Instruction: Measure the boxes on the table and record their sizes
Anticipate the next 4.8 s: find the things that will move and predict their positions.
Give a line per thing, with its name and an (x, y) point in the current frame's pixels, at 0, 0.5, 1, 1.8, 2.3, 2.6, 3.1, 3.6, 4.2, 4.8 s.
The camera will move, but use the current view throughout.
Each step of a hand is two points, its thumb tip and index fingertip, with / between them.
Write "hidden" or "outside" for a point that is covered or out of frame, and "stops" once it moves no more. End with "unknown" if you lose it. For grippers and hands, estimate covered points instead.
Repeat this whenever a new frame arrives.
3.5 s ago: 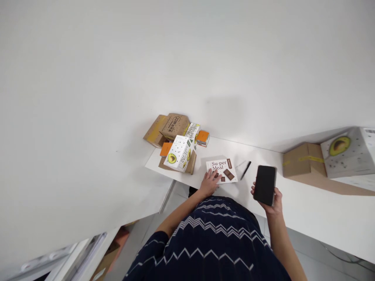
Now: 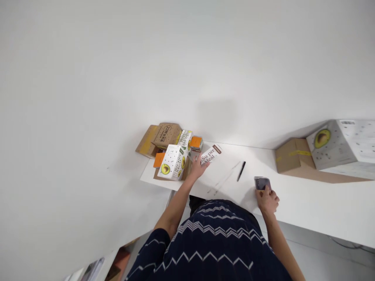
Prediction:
small white chocolate Super Meal box: (207, 157) (206, 144) stops
large white avocado Super Meal box: (343, 147) (343, 147) outside (258, 159) (217, 170) (219, 171) (219, 174) stops
left hand: (208, 163)/(202, 153) (206, 153)/(197, 145) (212, 165)/(212, 158) (227, 162)/(226, 156) (208, 180)/(208, 173) (208, 178)/(199, 166) (204, 178)/(202, 172) (200, 191)/(200, 182) (212, 181)/(218, 178) (227, 175)/(227, 166)
right hand: (257, 189)/(265, 185) (332, 175)/(329, 176) outside (269, 178)/(266, 169) (237, 178)/(234, 182) (240, 175)/(236, 178) (242, 171)/(233, 175) (242, 173)/(237, 176) (239, 175)/(240, 177) (236, 160)/(237, 158)

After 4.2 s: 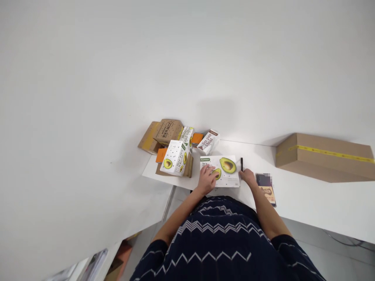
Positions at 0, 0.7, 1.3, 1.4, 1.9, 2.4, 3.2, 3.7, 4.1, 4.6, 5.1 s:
smartphone: (266, 189) (266, 189) (266, 189) (266, 189) (266, 189) (266, 189) (265, 185) (263, 179) (238, 167) (227, 171) (231, 170)
black pen: (241, 165) (245, 164) (238, 165) (238, 164) (237, 164) (253, 162) (247, 172) stops
left hand: (214, 178)/(220, 174) (228, 172)/(228, 163) unknown
right hand: (240, 172)/(241, 174) (238, 157)/(238, 155) (231, 160)/(229, 161) (231, 160)/(229, 161) (230, 159)/(229, 161) (245, 164)/(245, 165) (257, 187)/(271, 187) (268, 176)/(260, 176) (247, 162)/(230, 162) (233, 166)/(220, 168) (237, 166)/(223, 165)

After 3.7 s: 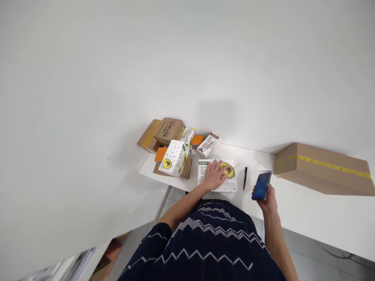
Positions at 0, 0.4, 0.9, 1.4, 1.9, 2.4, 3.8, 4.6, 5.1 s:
smartphone: (261, 186) (239, 172) (227, 175) (231, 174) (230, 174) (230, 174) (271, 201) stops
large white avocado Super Meal box: (217, 176) (217, 176) (217, 176) (217, 176) (217, 176) (217, 176) (216, 174) (208, 131) (201, 132)
left hand: (227, 176)/(227, 166) (224, 178)/(227, 166) (222, 181)/(226, 166) (220, 180)/(225, 166) (220, 181)/(225, 164) (220, 180)/(225, 167) (202, 177)/(200, 173) (194, 140)/(188, 131) (192, 162)/(193, 155)
right hand: (266, 183)/(258, 182) (247, 167)/(230, 165) (233, 170)/(220, 171) (237, 170)/(223, 169) (235, 169)/(222, 167) (235, 169)/(222, 167) (234, 182)/(231, 177) (225, 142)/(229, 136) (274, 160)/(276, 157)

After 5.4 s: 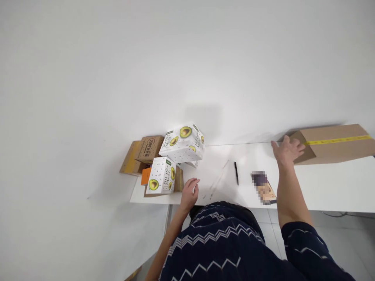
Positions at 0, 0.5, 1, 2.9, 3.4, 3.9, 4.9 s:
black pen: (236, 173) (236, 173) (236, 173) hidden (249, 155) (248, 156) (232, 169)
long brown cardboard box with yellow tape: (329, 144) (326, 138) (271, 141) (212, 187) (224, 168) (218, 161) (207, 179)
left hand: (195, 186)/(199, 181) (200, 190)/(204, 187) (201, 186)/(203, 183) (182, 179)/(191, 180) (195, 179)/(195, 171) (194, 170)/(195, 170) (188, 178)/(190, 176)
right hand: (272, 141)/(285, 137) (295, 151)/(305, 143) (319, 143)/(322, 141) (233, 177)/(233, 175) (249, 158)/(245, 165) (240, 159)/(241, 161) (227, 173)/(228, 171)

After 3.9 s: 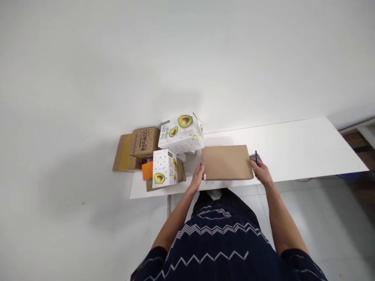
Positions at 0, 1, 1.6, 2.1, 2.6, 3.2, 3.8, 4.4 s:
black pen: (257, 158) (238, 168) (246, 166) (249, 162) (230, 169) (230, 171) (233, 171) hidden
long brown cardboard box with yellow tape: (227, 162) (215, 174) (215, 170) (210, 177) stops
left hand: (203, 166)/(202, 163) (196, 169)/(197, 166) (196, 174)/(193, 171) (214, 176)/(209, 165) (218, 173)/(212, 161) stops
right hand: (248, 162)/(249, 161) (233, 172)/(233, 167) (241, 169)/(240, 167) (249, 160)/(239, 160) (220, 167)/(220, 167) (220, 169)/(220, 169) (222, 168)/(222, 168) (235, 171)/(237, 169)

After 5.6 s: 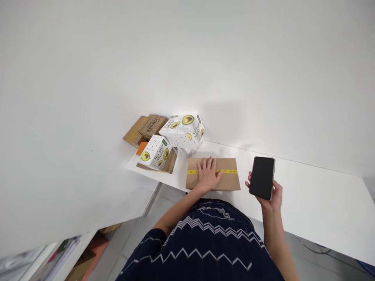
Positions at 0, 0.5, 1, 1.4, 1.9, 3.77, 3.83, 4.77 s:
smartphone: (262, 178) (225, 174) (227, 173) (226, 175) (225, 176) (258, 197) stops
long brown cardboard box with yellow tape: (213, 174) (213, 174) (213, 174) (213, 174) (213, 174) (212, 171) (212, 171) (298, 164)
left hand: (222, 171)/(215, 159) (219, 180)/(217, 161) (217, 180)/(216, 161) (218, 183)/(216, 162) (219, 179)/(217, 162) (192, 171)/(189, 165) (191, 172)/(190, 167) (228, 177)/(226, 174)
right hand: (272, 179)/(256, 171) (233, 168)/(217, 171) (233, 169)/(218, 172) (232, 169)/(218, 173) (231, 171)/(217, 173) (235, 183)/(233, 178) (234, 181)/(233, 176) (303, 177)/(303, 181)

